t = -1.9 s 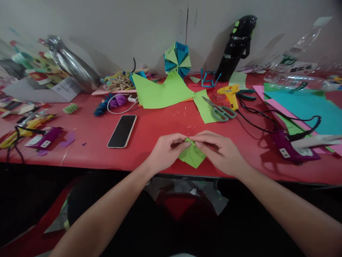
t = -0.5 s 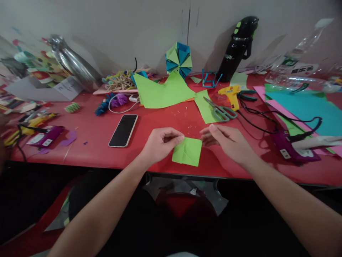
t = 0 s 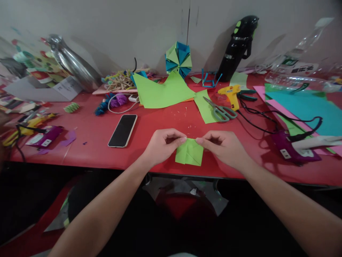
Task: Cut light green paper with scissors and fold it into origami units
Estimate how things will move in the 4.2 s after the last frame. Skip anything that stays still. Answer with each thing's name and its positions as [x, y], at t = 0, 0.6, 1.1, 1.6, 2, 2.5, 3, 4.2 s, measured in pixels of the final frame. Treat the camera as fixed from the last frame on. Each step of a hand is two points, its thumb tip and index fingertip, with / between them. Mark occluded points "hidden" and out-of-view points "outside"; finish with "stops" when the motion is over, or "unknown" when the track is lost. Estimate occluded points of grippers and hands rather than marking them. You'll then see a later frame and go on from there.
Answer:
small folded light green origami unit: [190, 152] [193, 138] [192, 138] [189, 139] [154, 129] [139, 126] [139, 126] hidden
large light green paper sheet: [164, 92] [164, 92] [164, 92] [164, 92] [164, 92] [164, 92] [169, 97] [190, 138]
left hand: [188, 139]/[187, 140] [191, 141]/[187, 126] [192, 139]/[183, 141] [189, 140]/[181, 142] [156, 129]/[154, 127] [147, 109]/[149, 108] [191, 154]/[202, 138] unknown
right hand: [197, 139]/[202, 147] [196, 139]/[195, 141] [191, 146]/[191, 147] [193, 144]/[190, 148] [193, 146]/[189, 144] [196, 141]/[193, 144] [204, 126]/[193, 137] [206, 132]/[205, 129]

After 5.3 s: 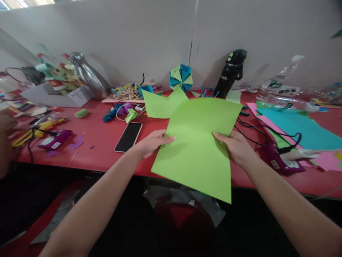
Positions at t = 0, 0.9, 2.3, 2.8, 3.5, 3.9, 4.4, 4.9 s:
large light green paper sheet: [197, 143] [195, 168] [191, 172] [190, 170] [188, 169] [187, 169] [185, 168] [184, 167]
left hand: [176, 140]/[179, 136] [188, 139]/[188, 138] [187, 163]/[188, 159] [187, 163]/[186, 158] [184, 163]/[183, 158] [183, 162]/[183, 158] [181, 162]/[180, 158] [180, 162]/[181, 161]
right hand: [212, 134]/[211, 131] [191, 163]/[183, 151] [220, 129]/[222, 133] [222, 130]/[224, 132] [227, 130]/[229, 130] stops

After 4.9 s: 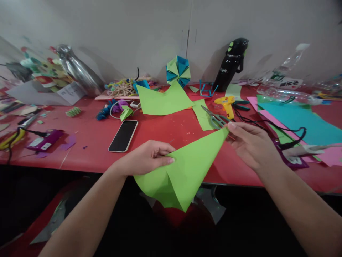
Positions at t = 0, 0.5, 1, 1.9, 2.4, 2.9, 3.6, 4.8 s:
large light green paper sheet: [181, 168] [180, 169] [182, 172] [193, 175] [195, 170] [195, 168] [195, 168] [191, 153]
left hand: [177, 162]/[178, 160] [176, 160]/[177, 159] [176, 160]/[168, 161] [180, 165]/[182, 164] [181, 159]/[182, 149] [181, 160]/[182, 151] [181, 161]/[182, 153] [176, 144]/[174, 139]
right hand: [229, 126]/[231, 124] [223, 126]/[226, 125] [223, 126]/[225, 126] [228, 122]/[231, 121] [235, 119]/[238, 117] [237, 118]/[240, 116] [238, 118]/[242, 117] [204, 142]/[203, 134]

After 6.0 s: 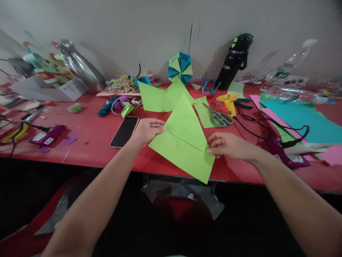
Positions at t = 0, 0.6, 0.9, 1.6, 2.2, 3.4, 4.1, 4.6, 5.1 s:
large light green paper sheet: [184, 139] [183, 161] [178, 159] stops
left hand: [168, 130]/[165, 125] [173, 141]/[174, 137] [169, 139]/[171, 135] [165, 140]/[170, 135] [183, 156]/[179, 145] stops
right hand: [207, 151]/[209, 145] [189, 158]/[182, 144] [188, 168]/[181, 147] [186, 168]/[180, 149] [188, 176]/[181, 146] [191, 158]/[187, 136] [187, 145]/[188, 127] [196, 133]/[197, 121] [196, 131]/[198, 123]

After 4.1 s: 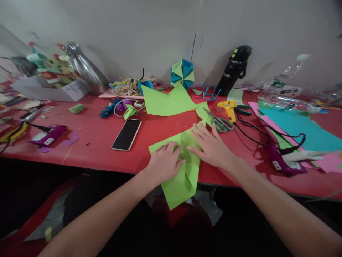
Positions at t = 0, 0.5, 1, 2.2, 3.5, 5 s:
large light green paper sheet: [181, 161] [180, 162] [180, 162] [179, 162] [176, 148] [176, 149]
left hand: [184, 159]/[180, 148] [183, 159]/[180, 148] [183, 159]/[180, 148] [183, 159]/[179, 148] [180, 148]/[178, 140] [192, 176]/[178, 137]
right hand: [189, 149]/[190, 131] [198, 137]/[199, 126] [198, 135]/[200, 127] [203, 134]/[200, 126] [189, 156]/[188, 140] [193, 165]/[191, 138]

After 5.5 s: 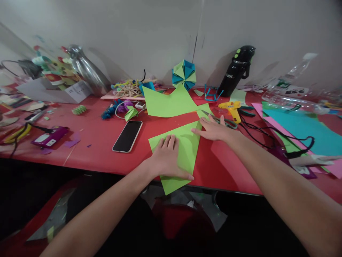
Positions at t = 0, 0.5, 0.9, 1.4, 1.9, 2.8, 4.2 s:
large light green paper sheet: [177, 151] [177, 151] [191, 154] [197, 158] [204, 171] [205, 182] [186, 160]
left hand: [194, 180]/[178, 139] [195, 179]/[178, 138] [184, 145]/[177, 138] [182, 146]/[181, 146] [184, 153]/[180, 153] [184, 138]/[181, 142] [184, 141]/[185, 134]
right hand: [192, 129]/[198, 120] [203, 122]/[205, 123] [200, 137]/[203, 133] [210, 135]/[210, 134] [211, 132]/[210, 135] [189, 155]/[195, 162] [208, 144]/[204, 145]

